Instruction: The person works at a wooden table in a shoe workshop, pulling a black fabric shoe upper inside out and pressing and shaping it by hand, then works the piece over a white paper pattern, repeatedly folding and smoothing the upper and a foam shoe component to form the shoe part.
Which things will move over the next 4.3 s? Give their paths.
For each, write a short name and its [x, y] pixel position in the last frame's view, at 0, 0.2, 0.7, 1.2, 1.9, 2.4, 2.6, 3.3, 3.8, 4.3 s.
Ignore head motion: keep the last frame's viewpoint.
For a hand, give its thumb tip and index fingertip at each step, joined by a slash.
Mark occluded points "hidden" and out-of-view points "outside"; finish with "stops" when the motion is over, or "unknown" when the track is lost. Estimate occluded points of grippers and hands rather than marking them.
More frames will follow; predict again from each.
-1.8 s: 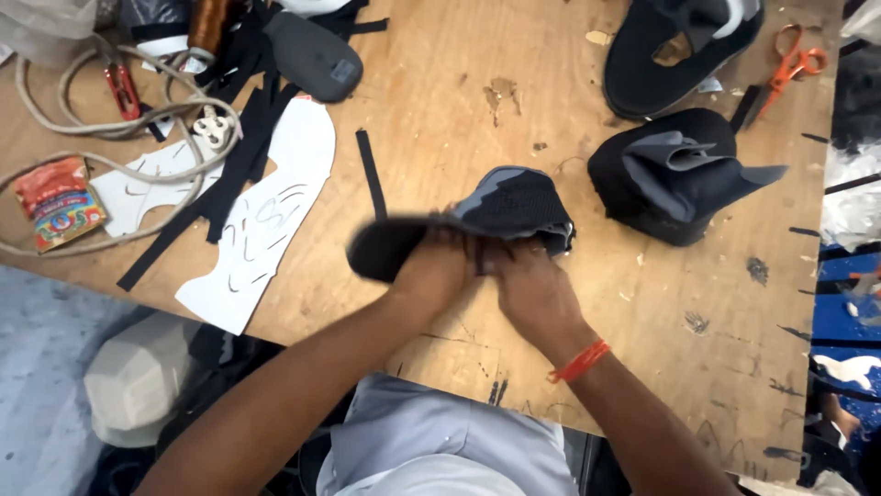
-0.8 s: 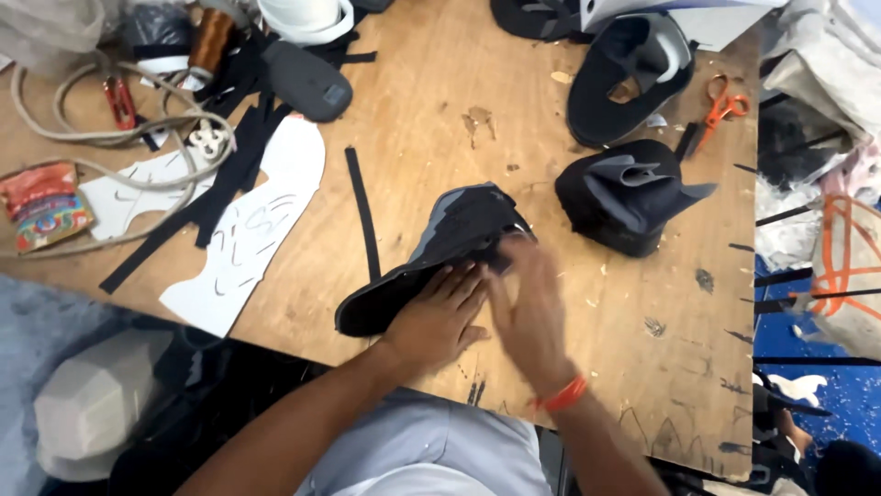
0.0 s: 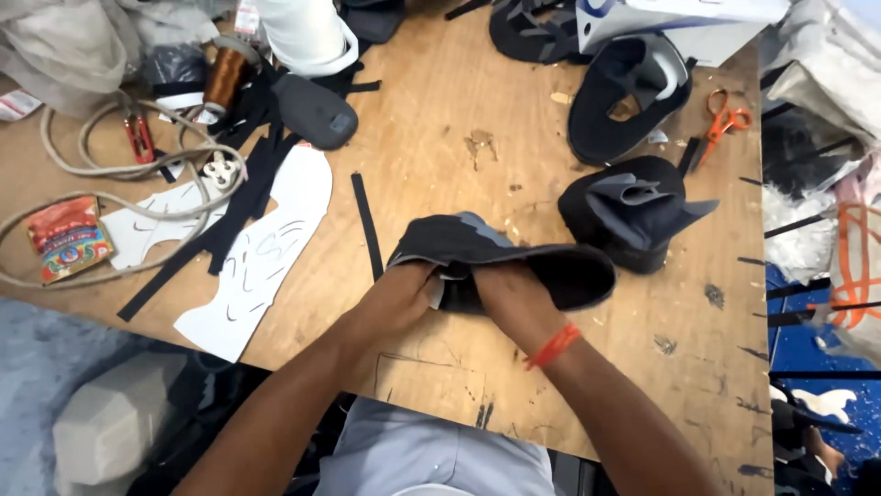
black shoe upper with grey lining: [489, 251] [489, 248] [492, 239] [492, 234] [495, 237] [504, 238] [498, 247] [508, 230] [506, 236] [495, 239]
left hand: [440, 283]/[449, 258] [455, 274]/[453, 258] [463, 256]/[465, 251] [466, 254]/[463, 250] [471, 270]/[472, 255] [478, 294]/[479, 256] [472, 289]/[476, 257] [484, 339]/[492, 271] [500, 340]/[492, 273] [474, 371]/[477, 351]
right hand: [473, 267]/[454, 238] [479, 267]/[474, 249] [464, 265]/[471, 231] [492, 249]/[490, 231] [483, 264]/[490, 229] [507, 265]/[494, 237] [505, 269]/[493, 249] [513, 257]/[503, 243] [494, 262]/[491, 230] [449, 286]/[448, 263]

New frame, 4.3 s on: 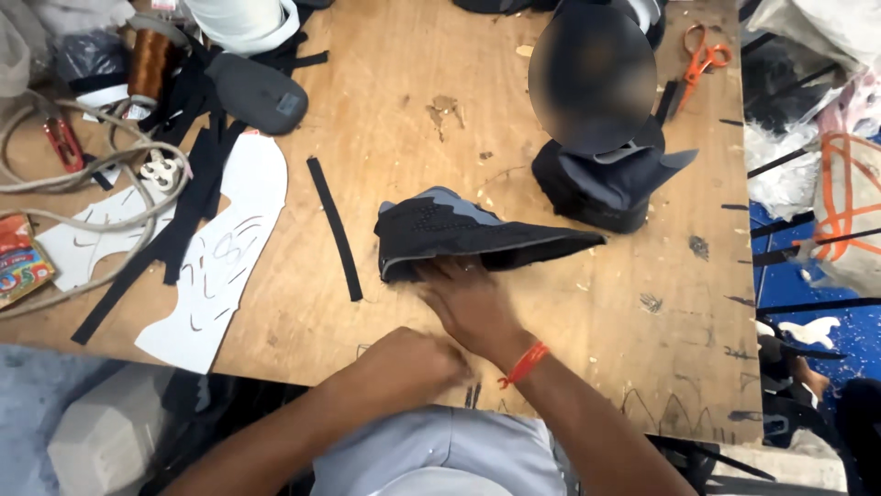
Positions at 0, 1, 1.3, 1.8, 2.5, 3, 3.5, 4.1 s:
black shoe upper with grey lining: [603, 182] [552, 194] [456, 260] [452, 290] [442, 194] [458, 204] [458, 214] [443, 195]
left hand: [460, 381]/[461, 358] [431, 387]/[428, 326] [483, 377]/[474, 325] [452, 366]/[469, 308] [415, 280]/[420, 220] [420, 249]/[423, 240] [434, 285]/[425, 290] [451, 263]/[441, 237]
right hand: [425, 293]/[421, 268] [579, 192]/[591, 180] [577, 292]/[574, 281] [614, 238]/[554, 242] [458, 239]/[446, 219] [450, 248]/[454, 230] [457, 242]/[465, 239] [446, 233]/[446, 227]

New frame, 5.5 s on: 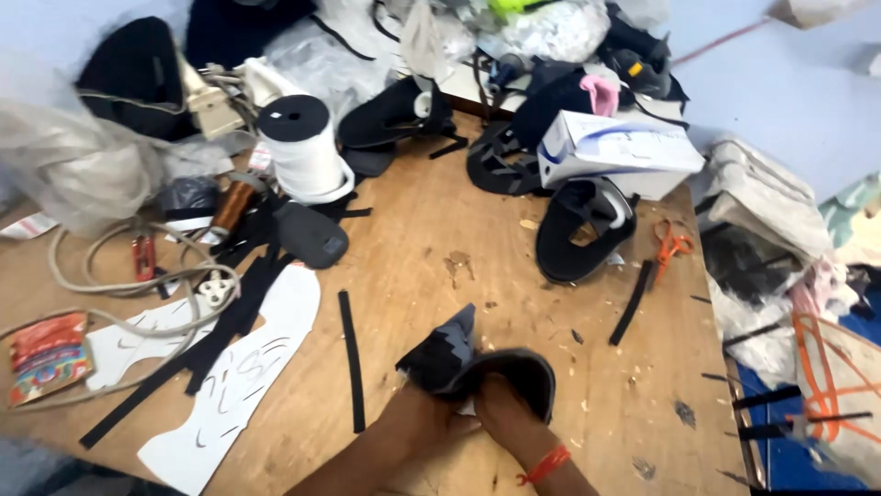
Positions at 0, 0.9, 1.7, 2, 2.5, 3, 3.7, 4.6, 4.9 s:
black shoe upper with grey lining: [475, 369] [468, 330] [448, 352] [465, 345] [462, 379] [459, 373] [468, 383] [404, 385] [408, 381]
left hand: [474, 411]/[476, 376] [441, 383]/[449, 362] [433, 402]/[447, 361] [449, 373]/[456, 359] [432, 418]/[445, 392] [425, 452]/[423, 456] [457, 485]/[462, 481] [409, 414]/[427, 374] [418, 398]/[430, 372]
right hand: [481, 376]/[465, 385] [480, 413]/[475, 368] [466, 404]/[457, 364] [475, 393]/[467, 359] [474, 411]/[467, 378] [482, 397]/[471, 387] [453, 398]/[443, 371] [443, 407]/[432, 379] [445, 419]/[438, 398]

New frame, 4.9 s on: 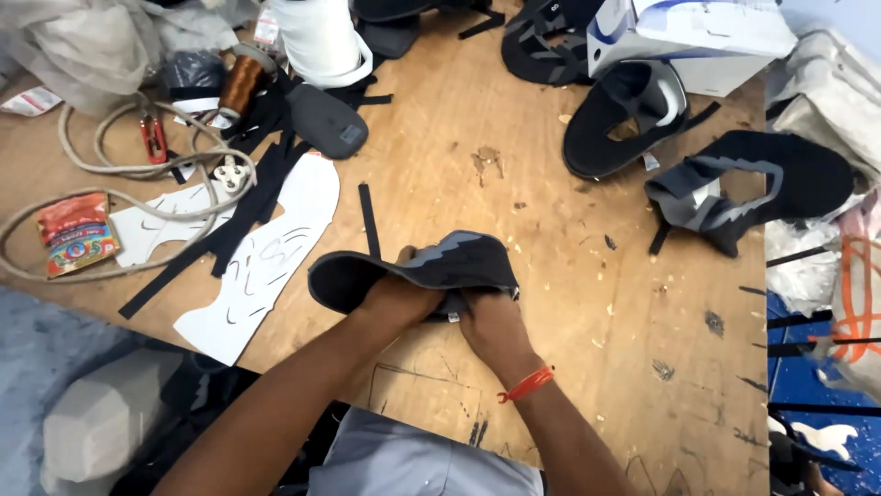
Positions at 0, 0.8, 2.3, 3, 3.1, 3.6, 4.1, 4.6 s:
black shoe upper with grey lining: [427, 270] [443, 242] [457, 264] [439, 245] [461, 266] [482, 267] [484, 268] [488, 261]
left hand: [437, 286]/[449, 263] [463, 255]/[473, 241] [473, 355]/[464, 324] [460, 308]/[445, 268] [455, 304]/[433, 251] [460, 308]/[452, 272] [449, 284]/[447, 272] [448, 293]/[454, 279]
right hand: [462, 307]/[457, 288] [471, 279]/[474, 276] [446, 299]/[444, 268] [482, 268]/[475, 259] [460, 314]/[455, 318] [478, 287]/[469, 261] [451, 288]/[463, 254] [478, 269]/[475, 251]

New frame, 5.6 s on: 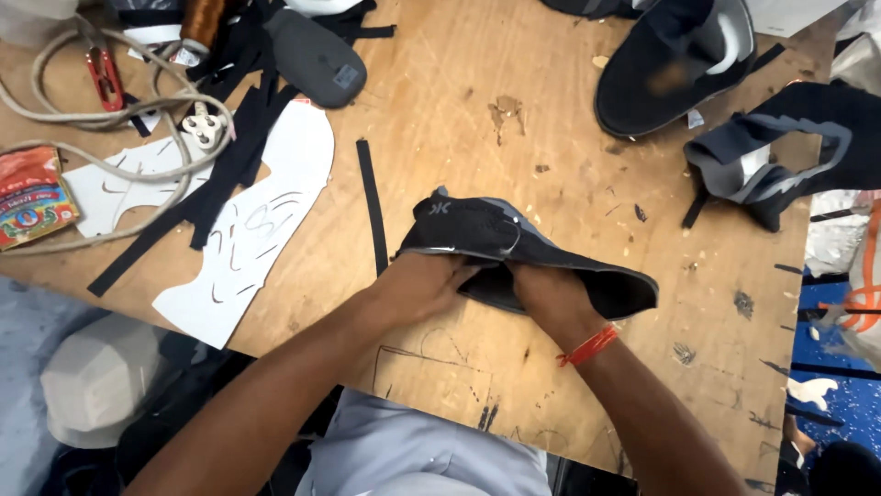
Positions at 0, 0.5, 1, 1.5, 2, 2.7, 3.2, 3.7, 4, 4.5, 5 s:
black shoe upper with grey lining: [509, 245] [509, 255] [526, 245] [520, 249] [490, 260] hidden hidden hidden hidden hidden hidden
black shoe upper with grey lining: [791, 152] [791, 152] [791, 152] [791, 152] [791, 152] [836, 168] [561, 389] [460, 402] [442, 404] [462, 444] [485, 388]
left hand: [466, 281]/[471, 266] [491, 325]/[479, 272] [496, 354]/[501, 282] [499, 373]/[496, 295] [514, 376]/[551, 347] [345, 374]/[364, 347] [544, 445]/[557, 388] outside/[491, 489] outside/[461, 494] [427, 467]/[442, 432] [438, 430]/[459, 375]
right hand: [517, 271]/[502, 251] [512, 296]/[494, 276] [533, 270]/[519, 248] [498, 266]/[494, 238] [458, 313]/[463, 275] [781, 208]/[781, 200] [664, 447]/[629, 407] [533, 458]/[495, 422] [512, 487]/[487, 444] [603, 410]/[543, 376] [562, 467]/[569, 415]

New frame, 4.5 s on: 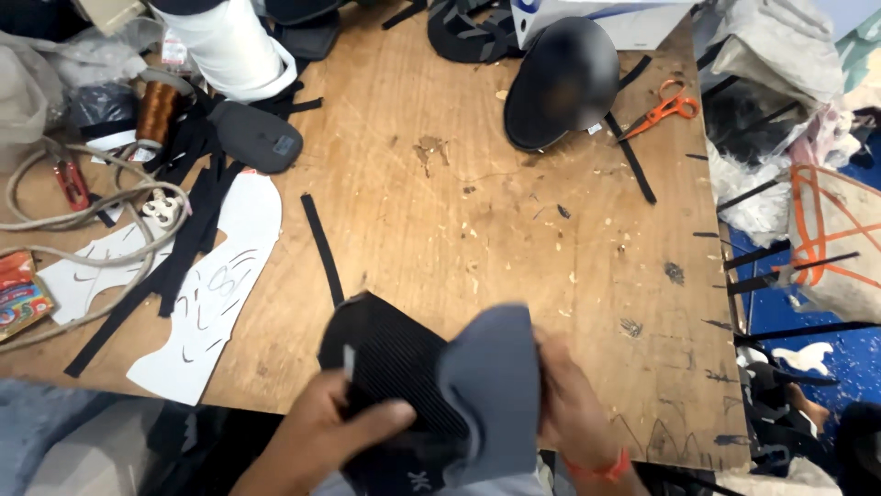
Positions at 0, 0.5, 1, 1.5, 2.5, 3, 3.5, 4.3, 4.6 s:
black shoe upper with grey lining: [427, 393] [438, 340] [429, 347] [405, 329] [428, 308] [286, 206] [425, 244] [443, 241] [449, 238]
left hand: [404, 426]/[417, 401] [406, 388]/[421, 344] [369, 342]/[407, 326] [327, 305]/[362, 286] [397, 344]/[408, 306] [401, 308]/[407, 259] [438, 306]/[419, 255] [425, 301]/[424, 292] [434, 303]/[429, 296]
right hand: [543, 345]/[495, 335] [520, 402]/[522, 362] [453, 426]/[446, 362] [456, 413]/[484, 393] [488, 403]/[504, 325] [470, 339]/[482, 321] [454, 277]/[445, 254] [472, 259]/[466, 253] [475, 252]/[471, 250]

